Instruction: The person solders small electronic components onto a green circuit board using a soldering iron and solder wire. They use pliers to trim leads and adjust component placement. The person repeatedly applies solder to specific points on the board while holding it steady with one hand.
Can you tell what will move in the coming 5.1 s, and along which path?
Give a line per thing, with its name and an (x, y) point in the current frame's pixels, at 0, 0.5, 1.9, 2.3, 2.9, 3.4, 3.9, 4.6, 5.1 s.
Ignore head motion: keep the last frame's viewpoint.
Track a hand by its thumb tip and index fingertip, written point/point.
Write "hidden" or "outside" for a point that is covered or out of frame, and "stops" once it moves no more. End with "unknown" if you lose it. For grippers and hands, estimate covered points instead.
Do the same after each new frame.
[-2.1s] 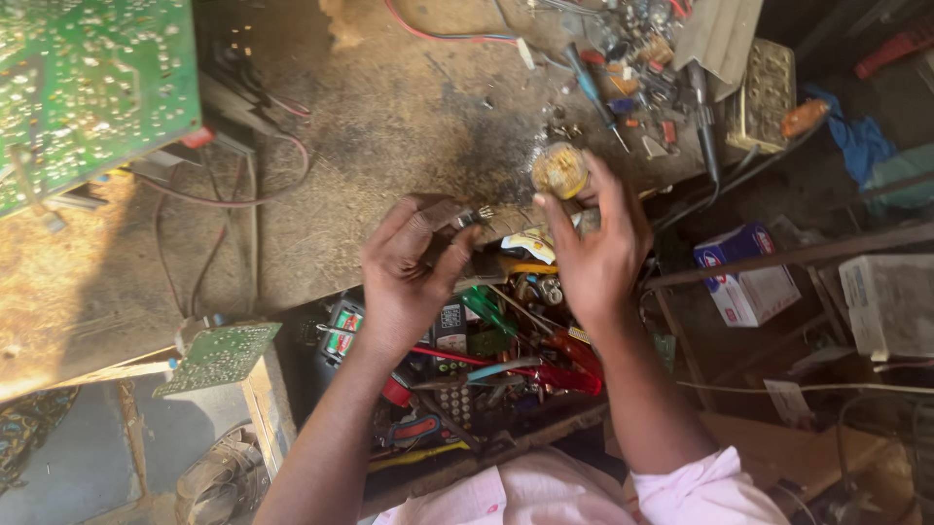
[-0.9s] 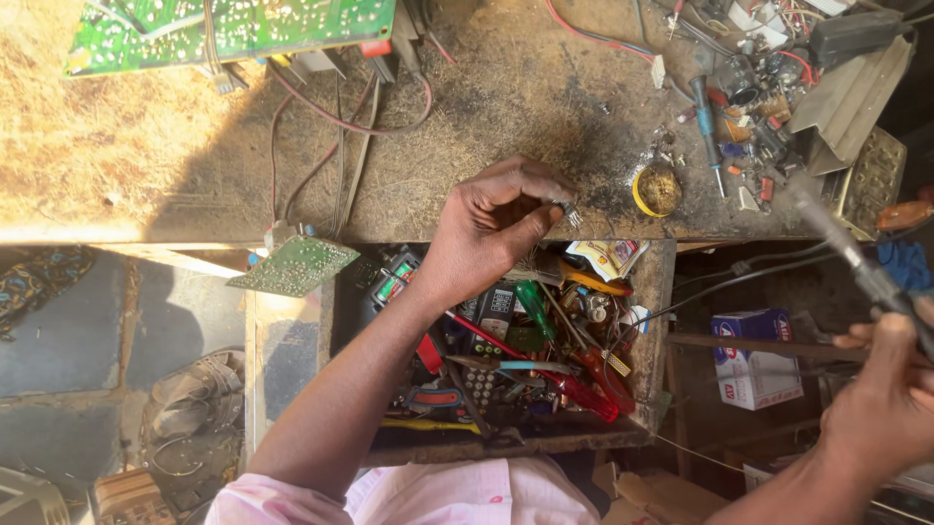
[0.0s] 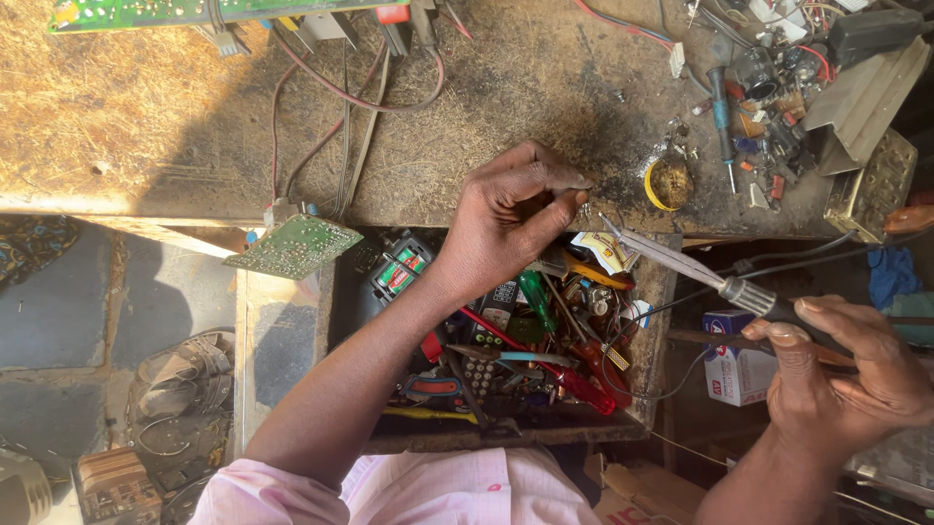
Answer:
black-handled soldering iron: (749, 296) (736, 293) (723, 300) (717, 302) (717, 301) (714, 303) (711, 301) (706, 301) (743, 299)
left hand: (577, 202)/(587, 187) (576, 200)/(583, 185) (576, 198)/(584, 181) (575, 197)/(583, 179) (576, 199)/(582, 179) (576, 196)/(582, 179) (574, 198)/(584, 176) (576, 200)/(581, 178) (570, 181)/(584, 170)
right hand: (781, 320)/(812, 311) (765, 315)/(789, 311) (746, 322)/(772, 318) (740, 323)/(768, 317) (732, 330)/(762, 322) (735, 329)/(762, 322) (729, 331)/(759, 322) (721, 332)/(753, 324) (765, 324)/(789, 322)

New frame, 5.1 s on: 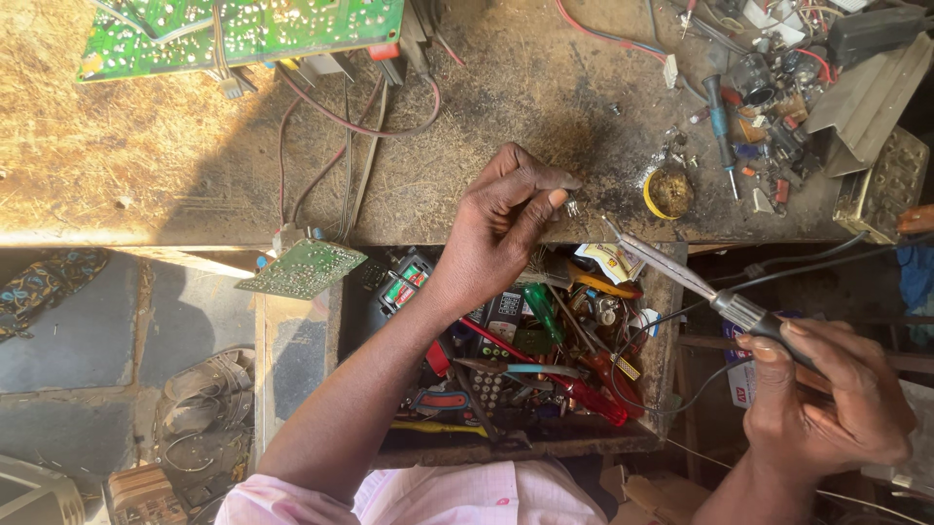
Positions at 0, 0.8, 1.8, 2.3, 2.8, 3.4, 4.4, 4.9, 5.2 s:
left hand: (562, 198)/(575, 187) (566, 211)/(583, 200) stops
right hand: (764, 333)/(789, 331) (774, 340)/(804, 333) (743, 334)/(773, 330) (742, 332)/(769, 326) (755, 336)/(788, 325) (746, 336)/(781, 319) (743, 335)/(777, 321) (751, 334)/(775, 322) (759, 341)/(797, 315)

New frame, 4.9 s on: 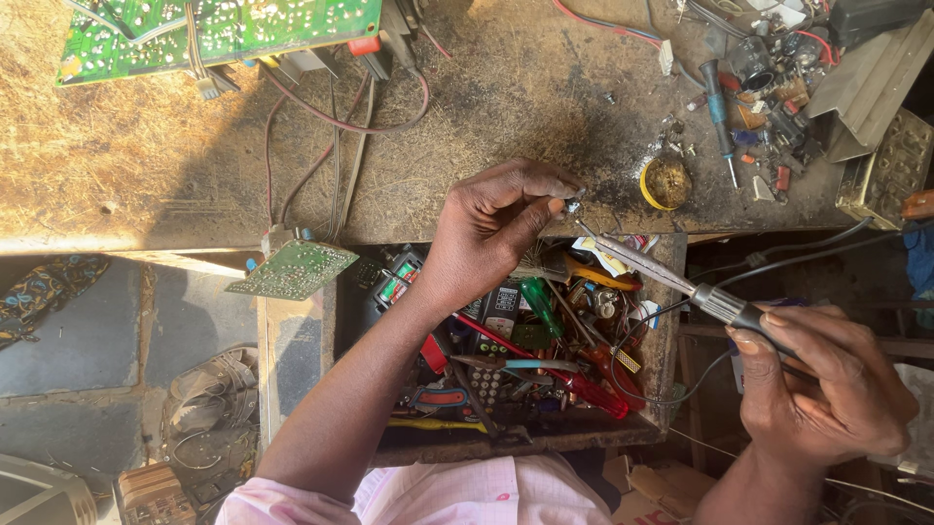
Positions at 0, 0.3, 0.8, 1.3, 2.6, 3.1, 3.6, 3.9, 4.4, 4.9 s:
black-handled soldering iron: (718, 303) (726, 304) (721, 300) (719, 302) (844, 274) (772, 261) (748, 301) (781, 286) (925, 238) (897, 213)
small multi-pin electronic component: (571, 204) (571, 204) (572, 207) (571, 205) (566, 190) (560, 187) (562, 197) (566, 201) (575, 200) (574, 204)
left hand: (554, 207)/(571, 197) (556, 205)/(573, 196) (558, 204)/(575, 198) (554, 206)/(571, 196) (554, 192)/(563, 187) (547, 188)/(554, 178) (551, 193)/(555, 183) (552, 192)/(558, 181) (563, 188)/(573, 189) (548, 202)/(542, 210)
right hand: (749, 327)/(773, 315) (757, 333)/(796, 307) (750, 328)/(780, 315) (749, 324)/(777, 311) (835, 307)/(863, 298) (792, 290)/(794, 283) (785, 320)/(789, 318) (820, 309)/(821, 303) (913, 261)/outside (750, 227)/(751, 231)

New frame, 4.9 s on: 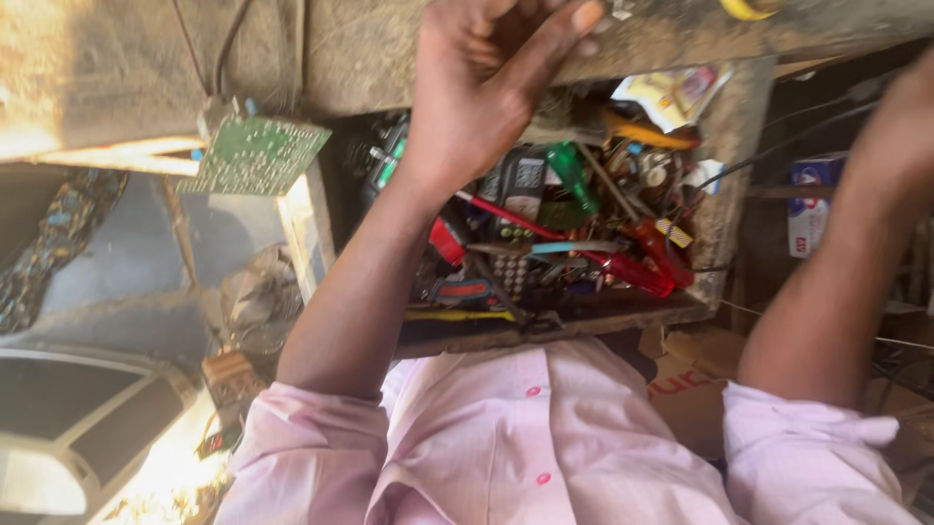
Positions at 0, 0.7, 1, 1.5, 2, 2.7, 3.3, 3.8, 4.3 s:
small multi-pin electronic component: (619, 10) (630, 17) (625, 7) (618, 9) (620, 33) (612, 44) (607, 53) (611, 59) (613, 64)
blue-handled needle-nose pliers: (534, 248) (539, 274) (650, 228) (626, 201) (620, 170) (606, 160) (607, 161) (598, 166) (602, 173)
left hand: (577, 13)/(569, 28) (608, 36)/(621, 8) (605, 37)/(612, 7) (596, 38)/(599, 12) (596, 52)/(592, 20) (592, 61)/(594, 32) (590, 66)/(595, 37) (590, 68)/(596, 43) (595, 67)/(599, 48)
right hand: (885, 31)/(883, 39) (554, 285)/(555, 263) (663, 246)/(667, 200) (641, 227)/(599, 177) (639, 192)/(595, 156) (628, 177)/(582, 142) (633, 172)/(567, 160) (613, 182)/(560, 158) (625, 190)/(566, 166)

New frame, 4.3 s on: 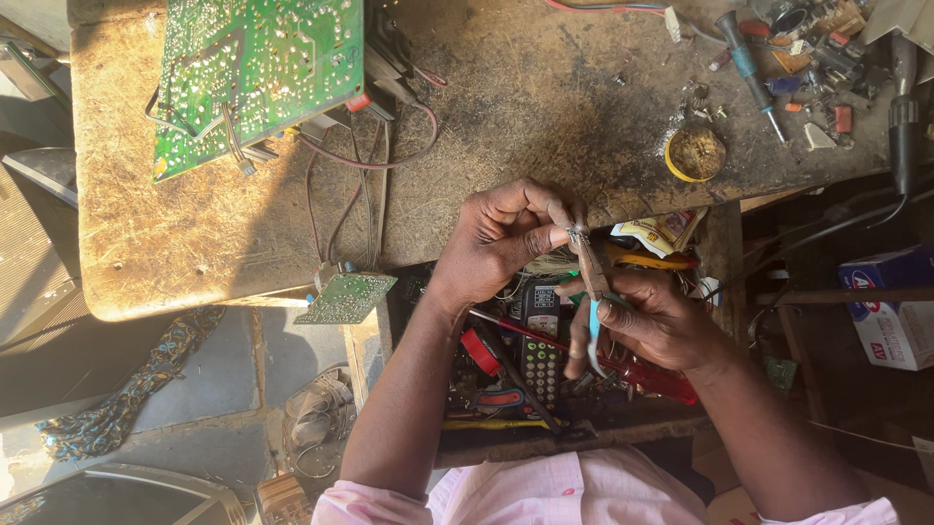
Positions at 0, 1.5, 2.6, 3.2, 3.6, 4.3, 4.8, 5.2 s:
blue-handled needle-nose pliers: (598, 296) (639, 321) (622, 320) stops
left hand: (566, 235)/(565, 226) (570, 237)/(584, 220) (575, 251)/(587, 239) stops
right hand: (605, 310)/(562, 294) (646, 338)/(613, 309) (632, 335)/(596, 312) (631, 330)/(596, 308) (629, 331)/(596, 307) (621, 332)/(590, 307) stops

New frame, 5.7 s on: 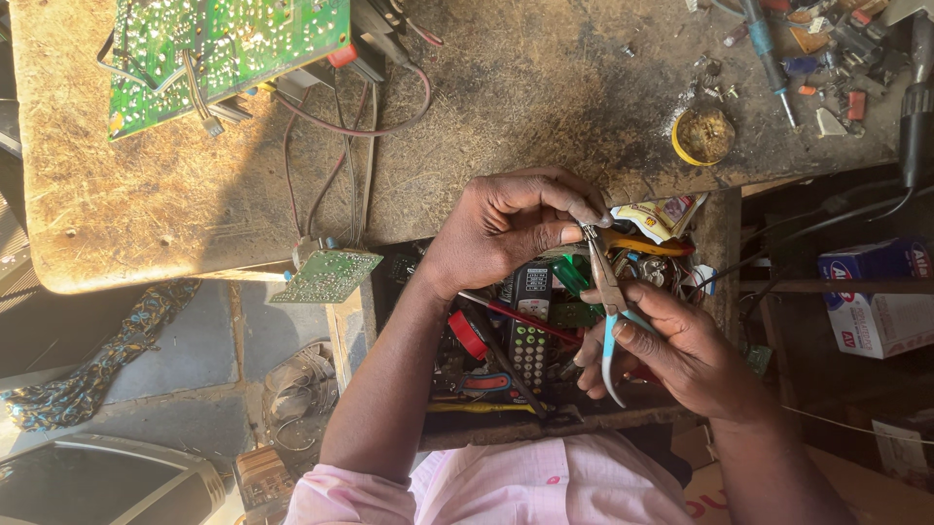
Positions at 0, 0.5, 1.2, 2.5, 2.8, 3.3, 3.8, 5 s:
blue-handled needle-nose pliers: (614, 309) (615, 305) (615, 304) (618, 306) (614, 303) (613, 300) (623, 303) (609, 287)
left hand: (579, 234)/(592, 222) (579, 234)/(592, 222) (578, 235)/(590, 220) (575, 233)/(590, 218) (576, 232)/(591, 218) (574, 232)/(589, 216) (573, 229)/(587, 213) (572, 217)/(589, 204)
right hand: (621, 326)/(587, 297) (625, 323)/(589, 295) (622, 321)/(585, 292) (629, 325)/(594, 298) (626, 323)/(591, 296) (624, 320)/(589, 290) (633, 320)/(597, 290) (617, 304)/(581, 278)

